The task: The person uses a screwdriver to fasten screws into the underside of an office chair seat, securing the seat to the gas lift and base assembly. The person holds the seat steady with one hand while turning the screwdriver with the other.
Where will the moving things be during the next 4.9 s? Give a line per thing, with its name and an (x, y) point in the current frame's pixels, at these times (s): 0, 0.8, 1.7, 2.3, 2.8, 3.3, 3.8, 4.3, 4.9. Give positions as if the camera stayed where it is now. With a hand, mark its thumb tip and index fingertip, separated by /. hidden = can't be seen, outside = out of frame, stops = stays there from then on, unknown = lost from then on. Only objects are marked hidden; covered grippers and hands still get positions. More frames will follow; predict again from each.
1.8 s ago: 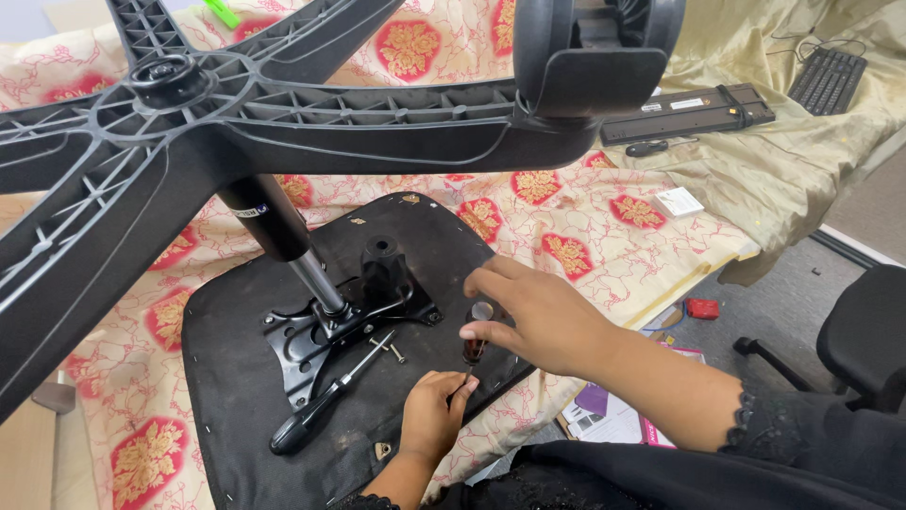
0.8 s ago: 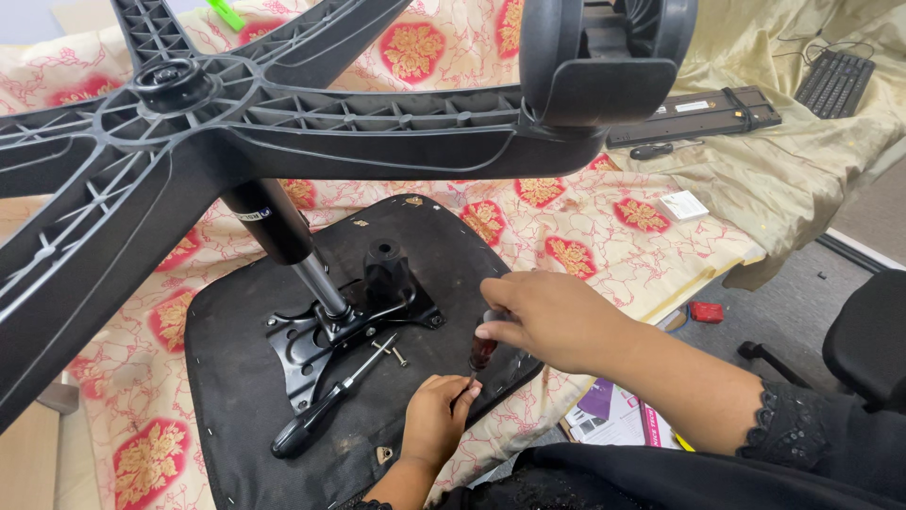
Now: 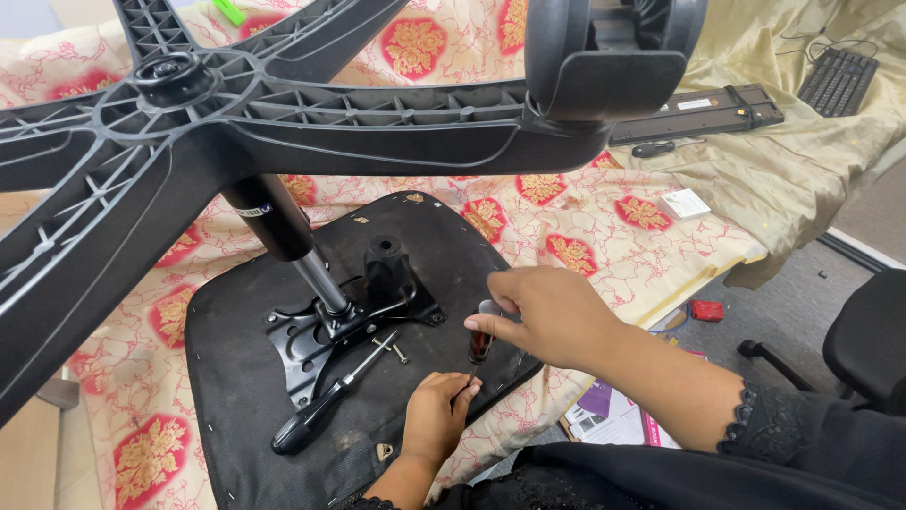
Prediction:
right hand: (475, 329)/(515, 309) (475, 336)/(472, 312) (494, 343)/(472, 322) (474, 343)/(503, 321) (479, 337)/(489, 318) (485, 343)/(468, 334) (468, 339)/(510, 322) (484, 339)/(512, 314) (489, 340)/(458, 323)

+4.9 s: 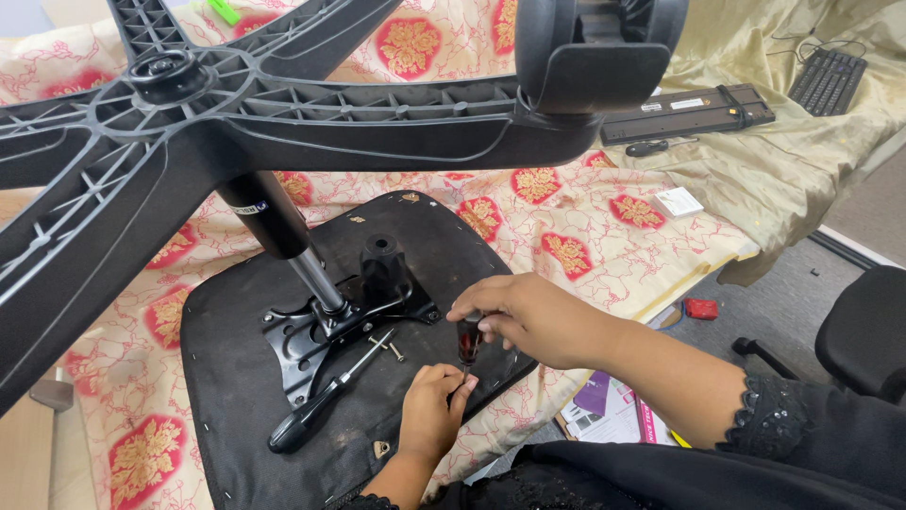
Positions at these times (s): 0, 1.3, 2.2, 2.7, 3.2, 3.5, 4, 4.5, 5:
red and black screwdriver: (469, 339) (457, 346) (456, 338) (471, 342) (470, 359) (470, 358) (467, 359) (469, 351) (464, 350)
left hand: (471, 383)/(470, 382) (481, 352)/(470, 317) (487, 347)/(461, 316) (494, 352)/(471, 328) (490, 366)/(473, 332) (498, 362)/(463, 319) (498, 361)/(453, 315) (491, 359)/(460, 314) (489, 353)/(474, 328)
right hand: (485, 334)/(455, 318) (448, 356)/(473, 328) (463, 339)/(454, 317) (466, 344)/(479, 327) (467, 373)/(486, 339) (480, 364)/(452, 341) (467, 366)/(478, 334) (464, 366)/(483, 334) (461, 355)/(482, 332)

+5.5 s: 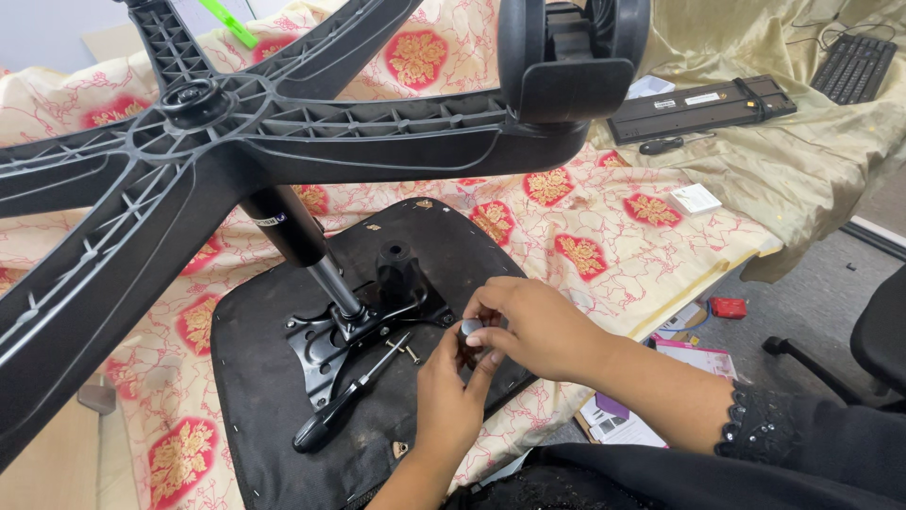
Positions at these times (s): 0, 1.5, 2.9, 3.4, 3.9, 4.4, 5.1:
left hand: (500, 349)/(481, 325) (494, 348)/(477, 329) (492, 352)/(479, 336) (491, 354)/(484, 341) stops
right hand: (476, 344)/(476, 327) (481, 340)/(467, 336) (478, 352)/(475, 323) (481, 353)/(480, 326) (477, 343)/(462, 326) (478, 347)/(456, 331) (471, 351)/(491, 325)

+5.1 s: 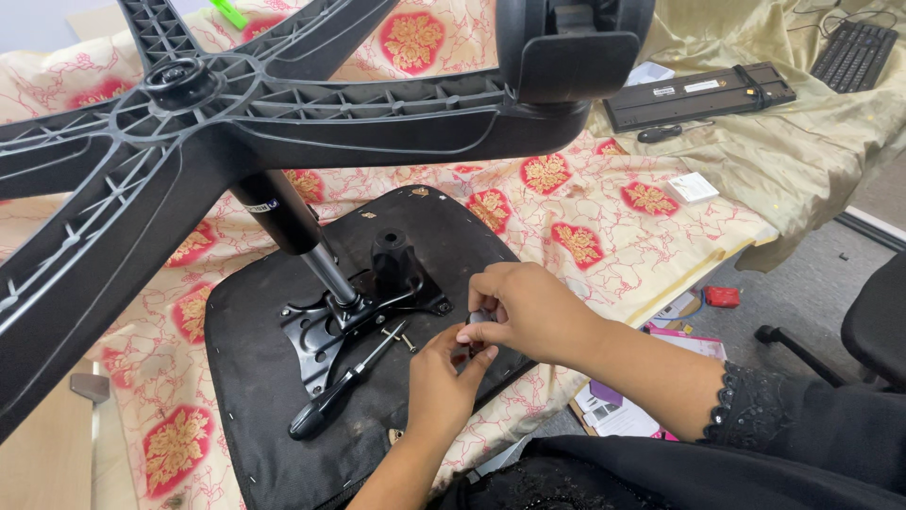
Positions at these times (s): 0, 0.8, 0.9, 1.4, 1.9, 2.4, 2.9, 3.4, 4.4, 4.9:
red and black screwdriver: (476, 330) (464, 328) (464, 327) (458, 336) (468, 340) (478, 345) (504, 328) (506, 316) (449, 366) (411, 358)
silver screw: (408, 341) (408, 341) (408, 341) (408, 341) (408, 341) (408, 341) (408, 341) (403, 366) (392, 419) (397, 417)
left hand: (492, 349)/(481, 331) (490, 338)/(476, 311) (488, 339)/(475, 314) (470, 347)/(477, 328) (456, 389)/(443, 358) (386, 388)/(383, 378) (350, 389)/(359, 364) (404, 361)/(397, 347) (390, 410)/(378, 393) (400, 418)/(391, 407)
right hand: (467, 342)/(487, 316) (481, 322)/(471, 313) (477, 325)/(470, 315) (458, 343)/(469, 323) (485, 382)/(473, 358) (481, 353)/(482, 327) (513, 330)/(513, 302) (514, 311)/(523, 290) (457, 363)/(468, 340) (418, 361)/(425, 324)

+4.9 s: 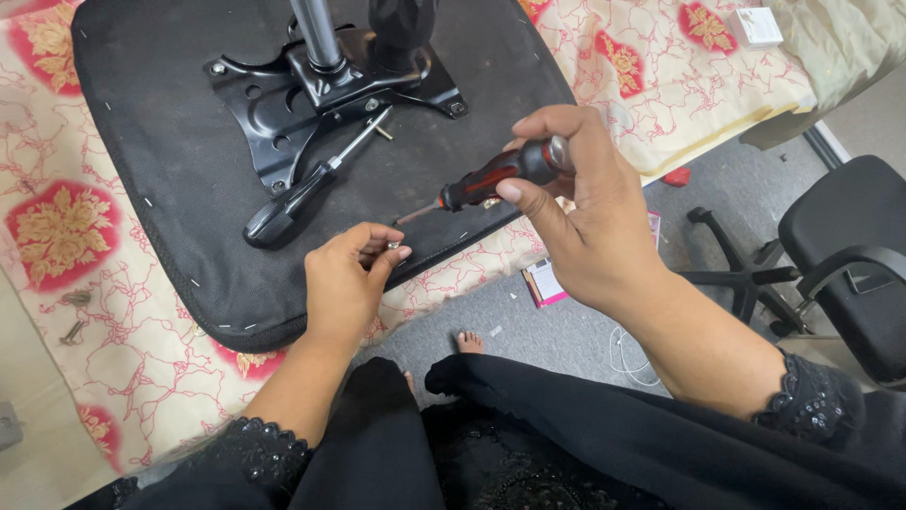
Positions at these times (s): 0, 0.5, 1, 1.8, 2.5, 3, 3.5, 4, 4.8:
red and black screwdriver: (491, 180) (453, 195) (451, 203) (447, 204) (456, 205) (452, 212) (425, 184) (420, 181) (420, 195)
right hand: (502, 186)/(523, 137) (456, 196)/(457, 152) (434, 214)/(448, 149) (434, 215)/(452, 148) (447, 210)/(462, 143) (428, 216)/(452, 166) (422, 177)/(459, 150) (429, 174)/(406, 131) (412, 194)/(422, 144)

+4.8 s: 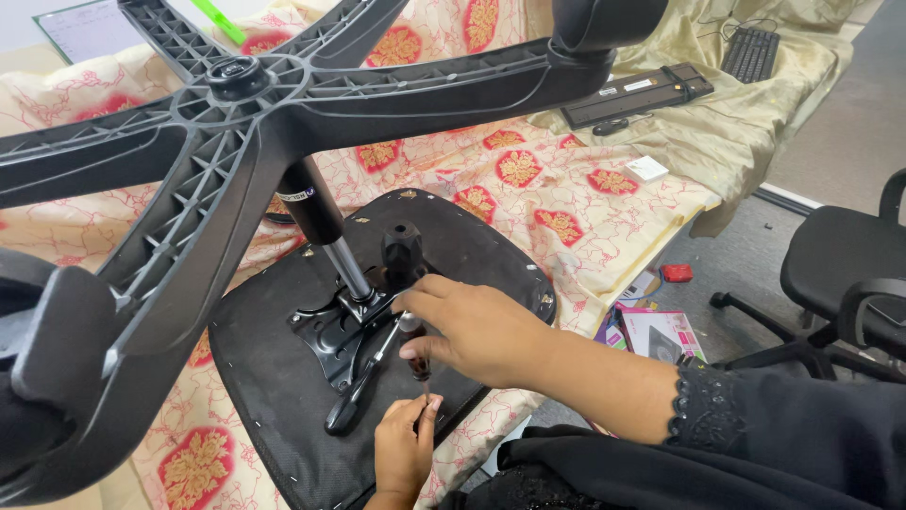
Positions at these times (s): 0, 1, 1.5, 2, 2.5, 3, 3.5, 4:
red and black screwdriver: (416, 351) (424, 360) (429, 370) (422, 362) (430, 371) (425, 360) (435, 363) (423, 366)
right hand: (410, 352)/(409, 323) (409, 368)/(412, 333) (412, 371)/(430, 346) (432, 357)/(403, 344) (409, 349)/(433, 334) (427, 352)/(420, 338) (415, 354)/(422, 330) (410, 370)/(428, 342)

